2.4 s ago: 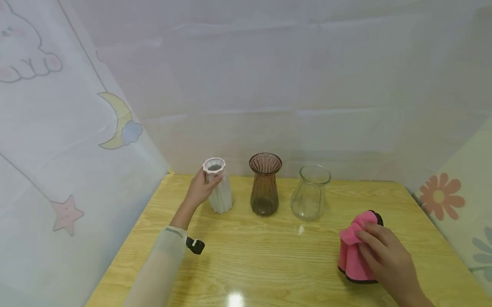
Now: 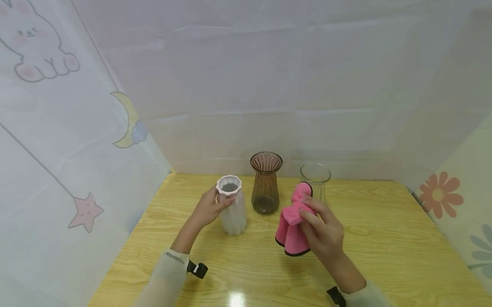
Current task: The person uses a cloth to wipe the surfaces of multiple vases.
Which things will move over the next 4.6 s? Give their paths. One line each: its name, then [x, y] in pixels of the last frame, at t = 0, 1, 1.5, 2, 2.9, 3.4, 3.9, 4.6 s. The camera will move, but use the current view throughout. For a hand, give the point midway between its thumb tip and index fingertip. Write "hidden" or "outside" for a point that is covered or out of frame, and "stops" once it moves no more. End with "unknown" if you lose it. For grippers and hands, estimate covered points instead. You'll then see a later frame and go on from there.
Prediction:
white ribbed vase: [232, 207] [244, 216] stops
pink cloth with black trim: [294, 222] [273, 221] [265, 223] [261, 224] [265, 233] [268, 240] [270, 222] [262, 225]
left hand: [237, 192] [251, 201] [255, 203] [255, 202] [253, 203] [251, 201] stops
right hand: [304, 217] [279, 217] [270, 218] [266, 219] [267, 229] [266, 234] [275, 218] [265, 220]

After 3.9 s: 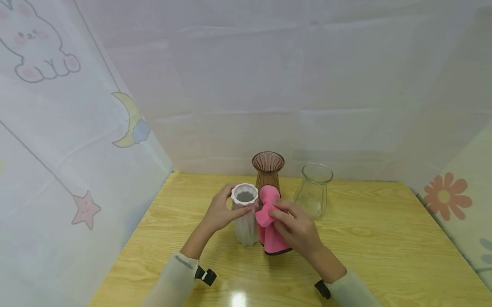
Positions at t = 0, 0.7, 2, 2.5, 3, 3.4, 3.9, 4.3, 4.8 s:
pink cloth with black trim: [271, 222] [262, 224] [270, 229] [267, 221] [261, 223] [260, 227] [262, 238] [264, 242] [264, 243]
right hand: [275, 217] [265, 220] [273, 222] [268, 215] [264, 218] [262, 224] [263, 234] stops

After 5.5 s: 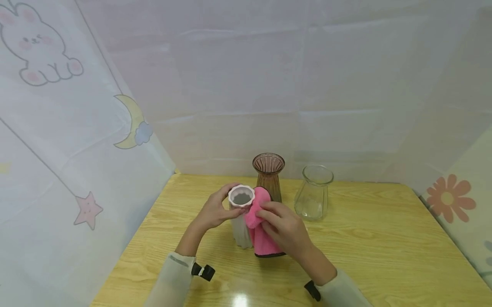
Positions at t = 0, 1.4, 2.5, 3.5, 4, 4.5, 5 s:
pink cloth with black trim: [261, 223] [260, 238] [255, 221] [254, 239] [256, 237] [252, 224] [250, 227]
right hand: [263, 218] [261, 235] [255, 221] [250, 237] [255, 228] [250, 222] [249, 223]

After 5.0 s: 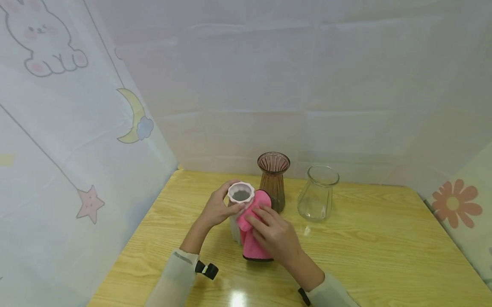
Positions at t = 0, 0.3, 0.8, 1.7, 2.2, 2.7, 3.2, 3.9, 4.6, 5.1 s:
pink cloth with black trim: [254, 227] [257, 234] [258, 245] [254, 227] [252, 228] [257, 239] [260, 248] [257, 229] [255, 236] [258, 242]
right hand: [253, 223] [256, 228] [255, 239] [253, 222] [253, 224] [257, 233] [258, 241] [257, 222] [258, 228] [256, 240]

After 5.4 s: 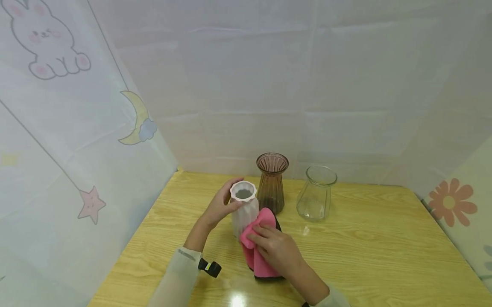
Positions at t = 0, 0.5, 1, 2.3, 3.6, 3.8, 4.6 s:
pink cloth with black trim: [259, 244] [260, 230] [255, 227] [257, 237] [259, 226] [254, 227] [255, 233]
right hand: [257, 240] [263, 222] [257, 218] [259, 234] [261, 216] [258, 220] [259, 229]

